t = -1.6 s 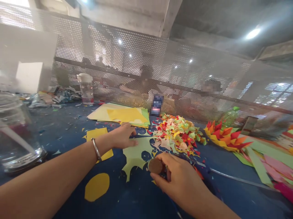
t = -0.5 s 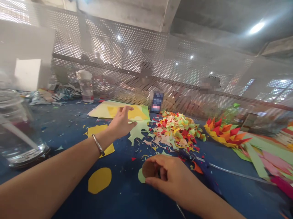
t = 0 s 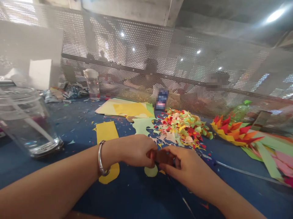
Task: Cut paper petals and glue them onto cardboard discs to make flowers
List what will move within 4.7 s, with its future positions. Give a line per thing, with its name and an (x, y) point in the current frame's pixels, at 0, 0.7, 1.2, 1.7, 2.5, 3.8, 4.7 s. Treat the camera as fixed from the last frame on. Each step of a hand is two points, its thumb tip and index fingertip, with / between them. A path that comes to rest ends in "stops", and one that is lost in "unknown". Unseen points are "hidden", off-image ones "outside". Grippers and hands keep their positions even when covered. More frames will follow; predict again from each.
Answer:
brown cardboard disc: (163, 158) (175, 158) hidden hidden hidden hidden hidden
yellow paper circle: (110, 174) (110, 174) (108, 173) (153, 147) (161, 144) (166, 144) (167, 141)
left hand: (153, 165)/(151, 165) (115, 172)/(124, 162) (101, 174)/(112, 166) (154, 153)/(150, 144) (169, 148)/(163, 145) (172, 146)/(171, 150) (172, 143)/(169, 149)
right hand: (164, 166)/(162, 164) (176, 163)/(183, 165) (177, 169)/(177, 168) (173, 159)/(174, 159) (172, 151)/(167, 151) (171, 146)/(174, 152) (170, 145)/(174, 151)

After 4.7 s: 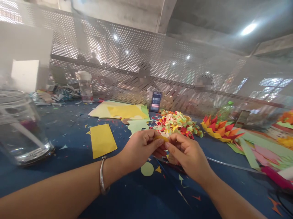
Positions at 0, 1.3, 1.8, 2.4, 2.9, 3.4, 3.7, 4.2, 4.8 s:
yellow paper circle: (162, 139) (160, 145) (154, 140) (159, 146) (156, 143) (158, 143) (160, 142) (161, 143) (161, 145)
left hand: (167, 141)/(164, 147) (160, 149)/(163, 144) (158, 139)/(154, 139) (159, 141)/(163, 136) (159, 140)/(158, 139) (163, 141)/(161, 144) (166, 146)/(166, 146) (165, 145)/(164, 145) (167, 149)/(163, 153)
right hand: (165, 143)/(168, 148) (163, 152)/(167, 154) (166, 144)/(167, 146) (162, 146)/(162, 148) (164, 147)/(161, 142) (162, 148)/(161, 148) (163, 145)/(164, 148) stops

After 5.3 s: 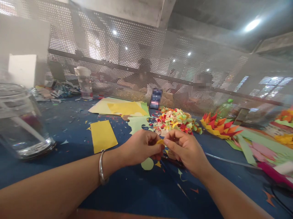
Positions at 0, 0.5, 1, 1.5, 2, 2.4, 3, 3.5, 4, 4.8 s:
yellow paper circle: (161, 142) (162, 143) (160, 143) (153, 141) (139, 148) hidden hidden hidden hidden hidden
light green paper circle: (147, 164) (147, 164) (147, 164) (147, 164) (147, 164) (148, 164) (153, 156) (158, 142) (161, 140) (163, 140)
left hand: (166, 149)/(160, 151) (170, 147)/(165, 153) (169, 150)/(162, 151) (158, 143)/(146, 148) (141, 149)/(129, 146) (150, 163)/(149, 158) (152, 155)/(156, 153) (162, 141)/(157, 140) (168, 145)/(162, 139) (166, 140)/(161, 141)
right hand: (164, 139)/(167, 143) (165, 138)/(168, 144) (164, 139)/(167, 145) (168, 136)/(171, 141) (169, 148)/(172, 152) (168, 148)/(173, 153) (167, 154)/(171, 157) (164, 148)/(162, 150) (166, 142)/(168, 146) (165, 140)/(166, 141)

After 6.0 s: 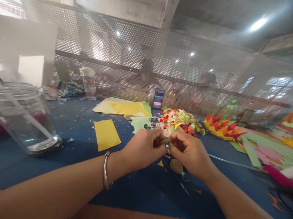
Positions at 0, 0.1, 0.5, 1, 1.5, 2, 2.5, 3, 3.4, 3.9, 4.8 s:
left hand: (163, 147)/(163, 149) (161, 148)/(161, 149) (161, 147)/(158, 147) (165, 142)/(165, 142) (161, 135)/(158, 136) (165, 136)/(168, 137) (170, 139)/(170, 137) (167, 140)/(171, 139) (165, 141)/(169, 141) (168, 143)/(168, 143) (167, 144)/(167, 139)
right hand: (170, 146)/(172, 149) (169, 147)/(171, 150) (169, 146)/(170, 149) (171, 144)/(170, 147) (166, 144)/(162, 143) (166, 142)/(167, 143) (167, 140)/(169, 142) (168, 140)/(169, 140) (167, 140)/(168, 139) (168, 142)/(170, 142) (169, 140)/(169, 141)

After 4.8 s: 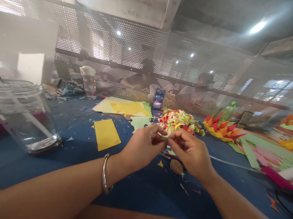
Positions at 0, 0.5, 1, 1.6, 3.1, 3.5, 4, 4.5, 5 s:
yellow paper circle: hidden hidden (141, 147) (161, 141) (163, 144) (166, 146) (164, 147) (163, 145) (162, 144)
light green paper circle: (164, 138) (167, 140) (172, 136) (167, 141) (167, 138) (168, 141) (165, 139) stops
left hand: (168, 144)/(168, 139) (171, 143)/(171, 152) (140, 145)/(146, 142) (158, 147)/(159, 144) (166, 138)/(158, 134) (170, 140)/(160, 136) (168, 144)/(160, 136) (166, 141)/(159, 134) (166, 140)/(157, 132)
right hand: (170, 141)/(169, 142) (172, 140)/(173, 143) (175, 138)/(177, 142) (171, 143)/(172, 145) (171, 140)/(170, 142) (171, 142)/(172, 143) (169, 141)/(171, 144) (168, 142)/(168, 144) (167, 142)/(166, 144)

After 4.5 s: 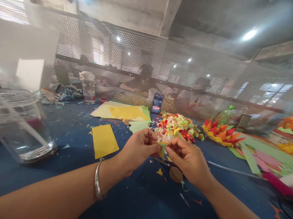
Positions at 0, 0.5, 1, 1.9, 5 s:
yellow paper circle: (162, 153) (161, 152) (165, 147) (159, 136) (167, 150)
light green paper circle: (163, 144) (163, 146) (169, 144) (158, 142) (165, 156)
left hand: (165, 148)/(157, 141) (164, 148)/(155, 138) (161, 152)/(164, 149) (156, 141)/(155, 140) (158, 156)/(161, 155)
right hand: (166, 149)/(166, 151) (166, 149)/(165, 151) (169, 144)/(168, 151) (201, 166)/(206, 167) unknown

